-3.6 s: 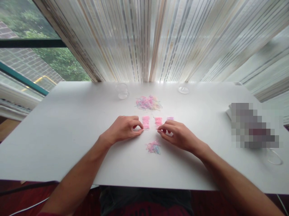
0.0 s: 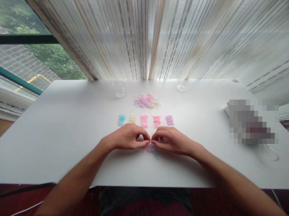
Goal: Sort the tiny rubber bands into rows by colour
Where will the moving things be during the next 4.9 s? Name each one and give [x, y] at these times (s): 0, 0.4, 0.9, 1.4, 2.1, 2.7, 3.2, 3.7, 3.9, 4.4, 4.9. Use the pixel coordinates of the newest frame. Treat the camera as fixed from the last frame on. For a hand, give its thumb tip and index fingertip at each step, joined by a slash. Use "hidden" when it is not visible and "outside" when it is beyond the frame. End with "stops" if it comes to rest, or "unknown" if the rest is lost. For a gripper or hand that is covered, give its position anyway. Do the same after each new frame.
pink rubber band: [151, 142] [153, 138] [152, 134] [152, 132] [136, 122] [136, 121] [142, 124] [148, 127] [148, 128] [155, 124] [156, 123]
left hand: [146, 143]/[149, 145] [141, 145]/[145, 148] [147, 139]/[148, 136] [147, 133]/[148, 134] [132, 122]/[132, 123] [132, 122]/[133, 122] [137, 124]/[138, 125] [145, 128]/[145, 130] [144, 128]/[144, 130] [151, 125]/[151, 126] [152, 123]/[151, 125]
right hand: [154, 143]/[152, 144] [156, 139]/[156, 141] [157, 134]/[156, 136] [158, 132]/[156, 135] [164, 126]/[161, 128] [174, 112]/[174, 115] [176, 107]/[176, 110] stops

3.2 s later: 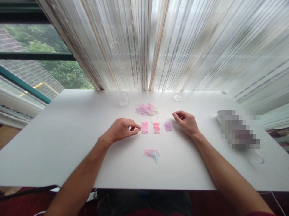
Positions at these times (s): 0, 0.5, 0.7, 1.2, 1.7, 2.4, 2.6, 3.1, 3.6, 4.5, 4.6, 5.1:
pink rubber band: [143, 129] [149, 132] [148, 132] [155, 130] [155, 129] [157, 132] stops
left hand: [139, 129]/[140, 131] [146, 132]/[146, 135] [145, 132]/[144, 134] [152, 130]/[151, 132] [152, 129]/[151, 131] [153, 133]/[153, 133] [154, 133]/[154, 134] stops
right hand: [173, 114]/[173, 117] [173, 114]/[172, 117] [172, 114]/[172, 117] [172, 115]/[172, 117] [174, 114]/[173, 117] [163, 133]/[161, 133] [162, 134]/[160, 136] [163, 131]/[162, 133] stops

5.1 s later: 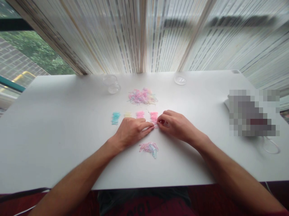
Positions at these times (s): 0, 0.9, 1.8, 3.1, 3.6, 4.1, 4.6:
light pink rubber band: hidden [158, 123] [160, 122] [160, 120] [160, 120] [160, 117] [158, 123]
right hand: [160, 123]/[159, 126] [164, 124]/[162, 125] [167, 122]/[165, 125] [166, 119]/[164, 122] [165, 120]/[164, 123] [165, 119]/[164, 121] [161, 122]/[161, 124]

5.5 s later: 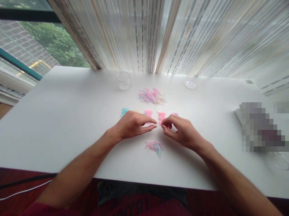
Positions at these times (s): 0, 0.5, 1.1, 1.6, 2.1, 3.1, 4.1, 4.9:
light pink rubber band: [159, 125] [149, 118] [148, 119] [149, 122] hidden hidden hidden hidden
pink rubber band: hidden hidden hidden hidden [155, 144] [158, 141] [159, 140] [160, 129]
left hand: [154, 126]/[155, 125] [145, 118]/[146, 117] [143, 118]/[144, 117] [145, 123]/[147, 123] [147, 145]/[150, 144] [152, 142]/[156, 142] [152, 139]/[156, 140] [154, 129]/[155, 130]
right hand: [164, 126]/[163, 128] [166, 124]/[162, 125] [165, 126]/[162, 127] [166, 131]/[163, 132] [162, 145]/[160, 146] [165, 142]/[166, 145] [166, 139]/[165, 140] [166, 130]/[165, 132]

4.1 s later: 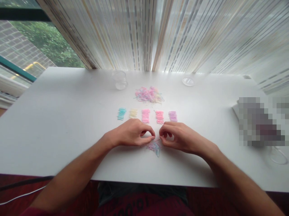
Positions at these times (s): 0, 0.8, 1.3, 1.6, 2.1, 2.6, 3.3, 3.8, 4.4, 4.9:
pink rubber band: [157, 140] [157, 129] [140, 114] [142, 116] [145, 114] [145, 114] [146, 115] [146, 114] hidden hidden
pink rubber band: hidden hidden hidden hidden hidden hidden hidden hidden [147, 143] [151, 135]
left hand: [150, 139]/[154, 140] [151, 129]/[153, 130] [136, 115]/[137, 115] [137, 116]/[138, 116] [139, 115]/[141, 114] [141, 115]/[142, 115] [140, 115]/[142, 114] [141, 114]/[141, 114] [142, 143]/[145, 142] [146, 135]/[147, 136]
right hand: [164, 138]/[163, 140] [164, 129]/[162, 131] [170, 119]/[167, 117] [180, 110]/[176, 110] [186, 101]/[184, 102] [184, 102]/[183, 104] [184, 102]/[182, 104] [184, 102]/[183, 104] [161, 140]/[160, 143] [157, 138]/[155, 138]

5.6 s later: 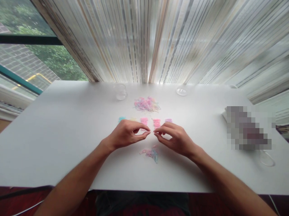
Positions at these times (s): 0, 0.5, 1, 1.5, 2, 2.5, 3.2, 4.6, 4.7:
pink rubber band: [152, 132] [154, 130] [144, 122] [150, 127] [153, 130] [153, 130] [144, 131] stops
left hand: [148, 132]/[149, 132] [147, 131]/[148, 130] [141, 123]/[141, 122] [146, 127]/[146, 126] [149, 130]/[149, 130] [148, 131]/[148, 131] [140, 132]/[142, 132] [142, 150]/[148, 148] [142, 150]/[148, 149]
right hand: [158, 133]/[155, 134] [160, 130]/[158, 132] [176, 112]/[175, 114] [162, 126]/[161, 125] [159, 131]/[157, 133] [159, 131]/[156, 133] [160, 129]/[158, 131] [161, 146]/[162, 148] [161, 146]/[162, 149]

